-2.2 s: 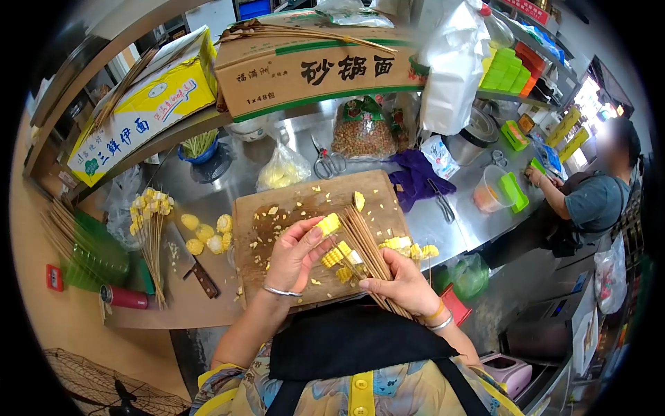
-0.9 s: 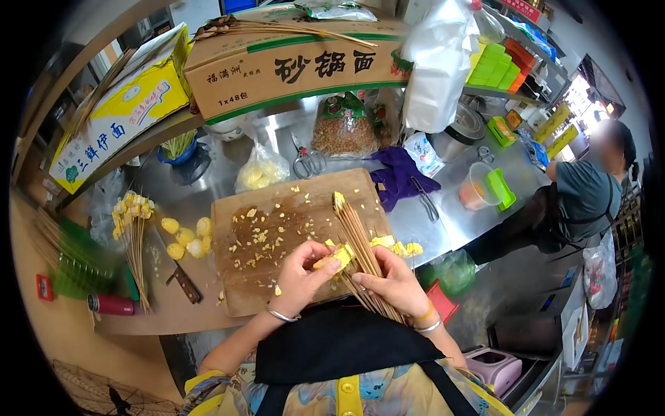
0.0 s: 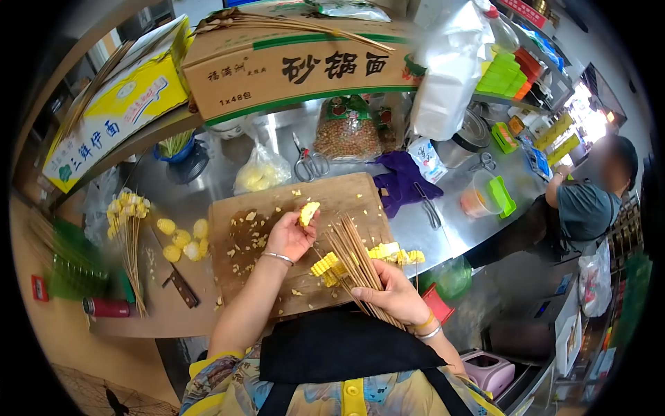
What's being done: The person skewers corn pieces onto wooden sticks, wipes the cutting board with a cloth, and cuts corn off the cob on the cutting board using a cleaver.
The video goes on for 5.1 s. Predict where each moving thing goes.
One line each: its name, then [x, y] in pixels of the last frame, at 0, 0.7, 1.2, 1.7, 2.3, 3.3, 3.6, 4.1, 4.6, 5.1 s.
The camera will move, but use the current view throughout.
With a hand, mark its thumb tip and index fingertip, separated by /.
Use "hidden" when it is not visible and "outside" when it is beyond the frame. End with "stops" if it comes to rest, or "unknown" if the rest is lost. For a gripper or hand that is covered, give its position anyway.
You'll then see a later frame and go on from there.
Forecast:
bundle of bare wooden skewers: [361, 268] [363, 280] [361, 281] [361, 272] [379, 281] [402, 277] [407, 278] [404, 269] [392, 276] [483, 245]
bunch of corn skewers: [398, 257] [398, 257] [398, 257] [398, 257] [398, 257] [398, 257] [398, 257] [398, 257] [393, 257] [361, 208]
yellow corn piece: [309, 213] [308, 237] [315, 250] [325, 249] [337, 259] [371, 255] [379, 246] hidden hidden hidden
yellow corn piece: [324, 264] [320, 276] [321, 278] hidden hidden hidden hidden hidden hidden hidden
left hand: [296, 212]/[307, 202] [296, 238]/[304, 223] [310, 257]/[311, 237] [316, 259]/[313, 242] [326, 266]/[324, 250] [335, 270]/[333, 250] [257, 263]/[275, 267] [388, 322]/[403, 306] [406, 334]/[420, 326] [428, 287]/[429, 267]
right hand: [352, 292]/[350, 272] [348, 304]/[353, 288] [348, 308]/[351, 292] [353, 307]/[355, 295] [356, 303]/[359, 289] [376, 280]/[374, 269] [390, 272]/[389, 262] [388, 270]/[390, 261] [381, 287]/[380, 276] [461, 257]/[462, 242]

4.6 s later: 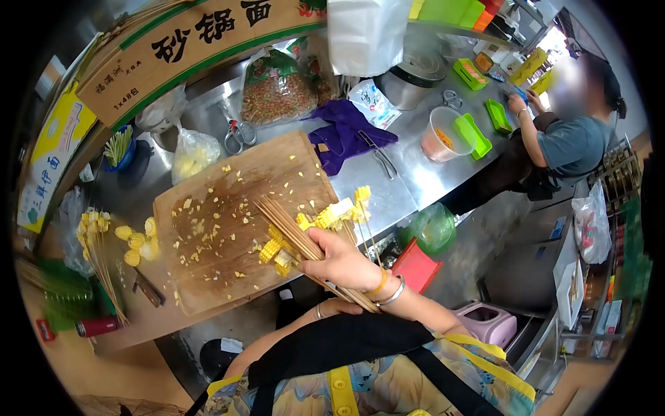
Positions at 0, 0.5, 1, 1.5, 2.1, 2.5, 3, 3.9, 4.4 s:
bundle of bare wooden skewers: [310, 250] [359, 190] [232, 213] [205, 230] [137, 206] [147, 195] [168, 162] [328, 145] [348, 161]
bunch of corn skewers: [339, 220] [277, 174] [176, 194] [145, 207] [104, 191] [126, 217] [155, 199] [98, 347] [88, 327]
left hand: [355, 313]/[376, 300] [354, 261]/[353, 235] [208, 260]/[217, 281] [164, 283]/[176, 306] [124, 242]/[141, 252] [141, 252]/[157, 268] [186, 257]/[197, 260] [110, 338]/[122, 342] [101, 323]/[111, 329]
right hand: [300, 264]/[299, 250] [335, 230]/[339, 205] [222, 302]/[231, 303] [177, 319]/[196, 335] [129, 271]/[153, 289] [143, 284]/[163, 303] [147, 286]/[173, 306] [339, 165]/[349, 157] [285, 178]/[291, 159]

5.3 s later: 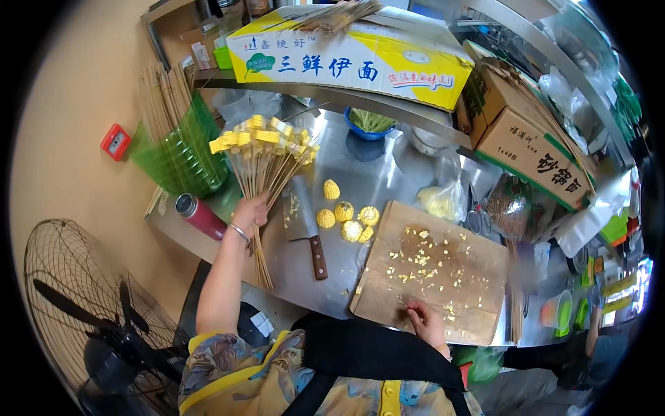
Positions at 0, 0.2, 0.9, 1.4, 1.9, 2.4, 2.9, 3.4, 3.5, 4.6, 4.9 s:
small corn scrap: hidden hidden hidden hidden hidden [457, 273] [462, 284] [457, 290] [455, 291] [458, 306] [456, 304]
left hand: [264, 191]/[261, 199] [257, 180]/[256, 183] [286, 195]/[287, 189] [401, 269]/[404, 267] [420, 233]/[423, 226] [455, 274]/[454, 274] [459, 285]/[457, 284] [455, 287]/[455, 286] [452, 288]/[452, 286] [453, 306]/[453, 304] [451, 305]/[451, 303]
right hand: [410, 310]/[410, 307] [414, 316]/[416, 310] [473, 274]/[478, 265] [466, 237]/[466, 234] [469, 280]/[469, 276] [460, 280]/[459, 276] [467, 290]/[471, 290] [459, 295]/[460, 296] [459, 295]/[461, 296] [461, 311]/[463, 310] [460, 307]/[458, 306]

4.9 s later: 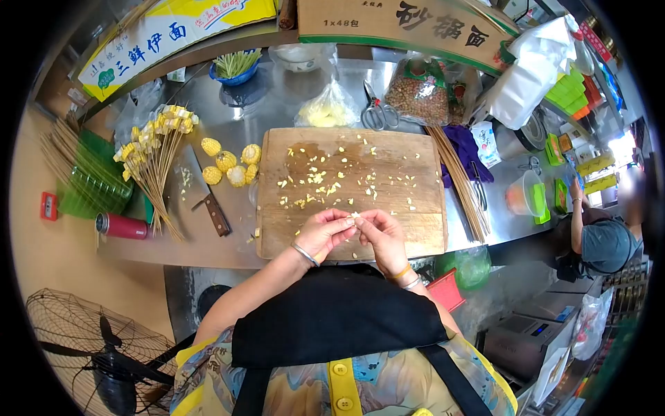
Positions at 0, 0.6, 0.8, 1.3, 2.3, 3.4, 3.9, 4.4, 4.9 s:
small corn scrap: [354, 216] [355, 213] [351, 217] [411, 190] hidden hidden hidden hidden hidden
left hand: [349, 219]/[350, 217] [347, 217]/[352, 214] [346, 219]/[348, 218] [358, 198]/[359, 194] [258, 232]/[253, 229] [322, 241]/[321, 237] [318, 205]/[318, 201] [323, 219]/[328, 207] [339, 269]/[344, 259]
right hand: [359, 219]/[357, 218] [359, 216]/[356, 213] [357, 220]/[355, 218] [414, 195]/[411, 194] [382, 231]/[380, 227] [333, 243]/[336, 239] [396, 213]/[390, 213] [424, 199]/[427, 196] [460, 163]/[462, 152]

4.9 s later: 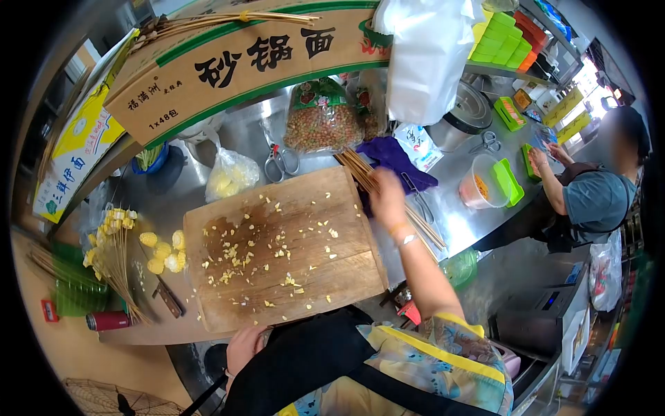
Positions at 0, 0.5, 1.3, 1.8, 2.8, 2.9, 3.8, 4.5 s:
purple cloth: [397, 166] [384, 167] [436, 173] [327, 294] [340, 221] [368, 242] [300, 223] [269, 222]
left hand: [261, 339]/[264, 329] [261, 336]/[261, 326] [262, 330]/[262, 318] [340, 303]/[344, 280] [220, 307]/[220, 302] [234, 317]/[234, 311] [298, 316]/[299, 304] [228, 228]/[229, 211]
right hand: [375, 188]/[374, 176] [397, 152]/[401, 149] [467, 158]/[458, 148] [334, 342]/[337, 274] [339, 228]/[338, 207] [366, 254]/[368, 232] [284, 226]/[281, 208] [260, 229]/[247, 212]

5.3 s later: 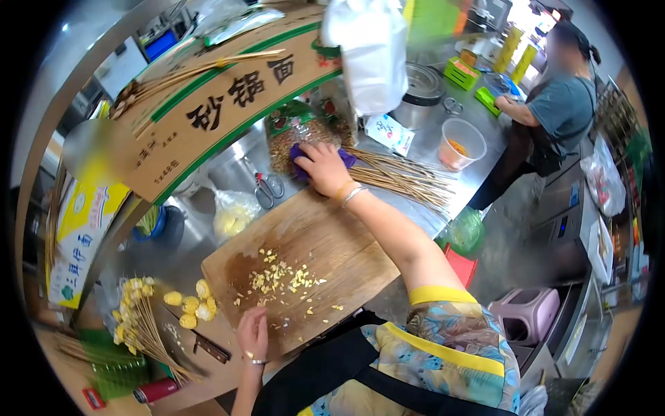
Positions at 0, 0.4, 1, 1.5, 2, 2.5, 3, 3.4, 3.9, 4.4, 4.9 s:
bundle of bare wooden skewers: [400, 175] [395, 178] [395, 180] [389, 178] [458, 140] [299, 194] [247, 224] [319, 228] [259, 332] [315, 317] [301, 307]
purple cloth: [317, 159] [321, 176] stops
left hand: [263, 318]/[264, 312] [274, 350]/[274, 345] [289, 349]/[290, 343] [297, 355]/[294, 349] [302, 367]/[306, 355] [306, 313]/[259, 251] [222, 303]/[244, 312] [324, 258]/[326, 263] [303, 346]/[285, 315] [313, 367]/[318, 358] [309, 345]/[315, 346]
right hand: [309, 172]/[300, 160] [394, 200]/[403, 161] [390, 165]/[390, 160] [385, 171]/[386, 170] [453, 171]/[460, 171] [321, 251]/[329, 237] [294, 332]/[297, 323] [336, 277]/[336, 269] [306, 327]/[306, 318] [291, 343]/[286, 340] [360, 343]/[361, 338]

